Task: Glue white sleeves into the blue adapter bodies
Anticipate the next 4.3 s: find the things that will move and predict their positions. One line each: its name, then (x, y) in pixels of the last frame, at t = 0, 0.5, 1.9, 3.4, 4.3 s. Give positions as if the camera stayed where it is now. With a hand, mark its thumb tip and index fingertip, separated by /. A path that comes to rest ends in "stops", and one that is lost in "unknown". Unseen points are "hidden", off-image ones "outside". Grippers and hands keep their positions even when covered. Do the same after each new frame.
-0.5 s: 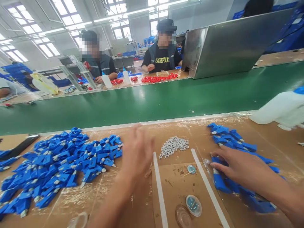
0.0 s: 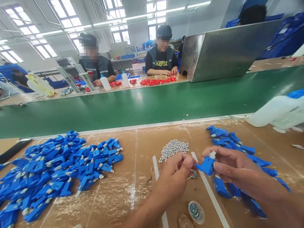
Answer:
blue adapter body: (207, 165) (177, 163) (177, 169) (160, 154) (155, 153)
thin wooden glue stick: (196, 210) (196, 210) (198, 175) (199, 212) (199, 212)
left hand: (195, 156)/(199, 165) (178, 162)/(176, 159) (176, 162)/(181, 169) (159, 150)/(162, 150) (154, 149)/(157, 151)
right hand: (211, 158)/(203, 156) (201, 192)/(200, 186) (201, 170)/(200, 173) (207, 201)/(195, 190) (175, 157)/(175, 163)

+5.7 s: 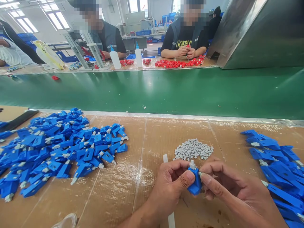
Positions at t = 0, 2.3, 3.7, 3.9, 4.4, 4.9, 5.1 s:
blue adapter body: hidden (246, 223) (193, 179) (198, 183) (199, 185) stops
thin wooden glue stick: outside outside outside (240, 214) (212, 180) stops
left hand: (198, 171)/(199, 180) (243, 191)/(255, 216) (199, 171)/(199, 170) (202, 173)/(203, 175) (202, 171)/(207, 188) (203, 172)/(208, 191) (203, 173)/(209, 193)
right hand: (200, 173)/(199, 182) (241, 214)/(217, 181) outside (251, 209)/(245, 212) (222, 178)/(214, 182) (218, 178)/(210, 182) (216, 181)/(209, 185)

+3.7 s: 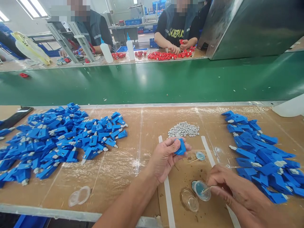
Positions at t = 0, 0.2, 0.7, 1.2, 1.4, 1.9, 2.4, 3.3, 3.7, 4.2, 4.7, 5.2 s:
thin wooden glue stick: (207, 189) (212, 164) (193, 144) (193, 145) (192, 146) (196, 167) (201, 188) stops
small white sleeve: hidden hidden hidden hidden hidden hidden hidden hidden (191, 139) (192, 143) (187, 144) (185, 142)
left hand: (183, 139)/(185, 141) (185, 140)/(188, 145) (186, 139)/(191, 153) (186, 140)/(191, 155) (187, 140)/(192, 156) (183, 142)/(188, 148) (182, 140)/(186, 144) (178, 139)/(184, 144) (176, 138)/(182, 143) (176, 138)/(184, 144) (179, 137)/(188, 146) (179, 139)/(186, 148)
right hand: (214, 184)/(210, 189) (218, 159)/(215, 163) (200, 142)/(194, 145) (197, 143)/(192, 146) (196, 145)/(191, 149) unknown

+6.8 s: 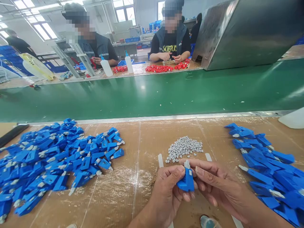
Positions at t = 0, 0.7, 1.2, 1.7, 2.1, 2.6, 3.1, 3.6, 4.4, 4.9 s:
blue adapter body: hidden hidden (255, 171) (244, 187) (192, 182) (183, 174) (180, 171) (191, 183) stops
thin wooden glue stick: outside outside outside outside outside (213, 226) (213, 223) (207, 181) (198, 171) (199, 176)
left hand: (185, 164)/(195, 186) (189, 169)/(196, 191) (101, 135)/(96, 133) (246, 207)/(231, 172) (208, 182)/(196, 168) (191, 172)/(183, 163) (193, 175)/(182, 161) (195, 177)/(195, 177) (192, 175)/(195, 179) (193, 179)/(197, 181)
right hand: (194, 167)/(178, 165) (187, 175)/(182, 186) (253, 170)/(260, 171) (239, 173)/(240, 176) (224, 222)/(218, 216) (213, 219)/outside (221, 223)/outside (216, 173)/(210, 181) (201, 168)/(197, 173) (203, 176)/(198, 181)

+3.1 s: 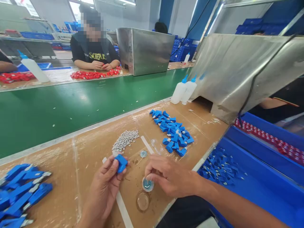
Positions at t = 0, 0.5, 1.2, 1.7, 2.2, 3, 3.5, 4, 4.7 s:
blue adapter body: (121, 163) (131, 166) (130, 167) (131, 168) (128, 167) (110, 164) (120, 166) (130, 169) (128, 168)
thin wooden glue stick: (149, 181) (138, 157) (135, 155) (133, 157) (151, 184) hidden hidden hidden hidden
left hand: (127, 159)/(124, 154) (129, 159)/(136, 160) (128, 159)/(136, 161) (129, 161)/(137, 162) (127, 160)/(133, 159) (112, 162)/(111, 160) unknown
right hand: (151, 177)/(153, 182) (138, 148)/(140, 156) (135, 151)/(137, 156) (135, 155)/(133, 161) (155, 177)/(153, 182) (131, 156)/(131, 151) (131, 146)/(129, 147) (128, 151)/(131, 156) (127, 160)/(132, 166)

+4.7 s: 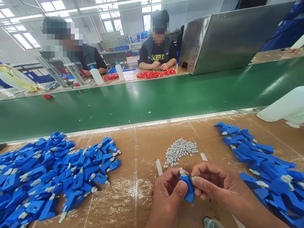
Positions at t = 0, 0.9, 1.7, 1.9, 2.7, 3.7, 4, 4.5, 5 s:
blue adapter body: (187, 187) (192, 196) (192, 204) (149, 175) hidden hidden hidden hidden hidden
blue adapter body: hidden hidden hidden hidden (227, 130) (188, 180) (185, 179) (188, 179) (189, 179)
thin wooden glue stick: hidden hidden hidden hidden outside hidden hidden (212, 191) (196, 167)
small white sleeve: (193, 180) (196, 188) hidden hidden hidden hidden hidden hidden hidden
left hand: (186, 182)/(190, 180) (194, 188)/(197, 193) (204, 212)/(198, 207) (153, 173)/(155, 167) (180, 168)/(182, 162) (190, 169)/(187, 170) (188, 168)/(185, 169) (189, 170)/(192, 169) (188, 168)/(194, 172)
right hand: (191, 179)/(192, 187) (196, 188)/(184, 179) (194, 198)/(180, 185) (197, 180)/(185, 168) (222, 130)/(221, 124) (215, 225)/(214, 227) (217, 227)/outside (217, 178)/(217, 188) (202, 163)/(198, 170)

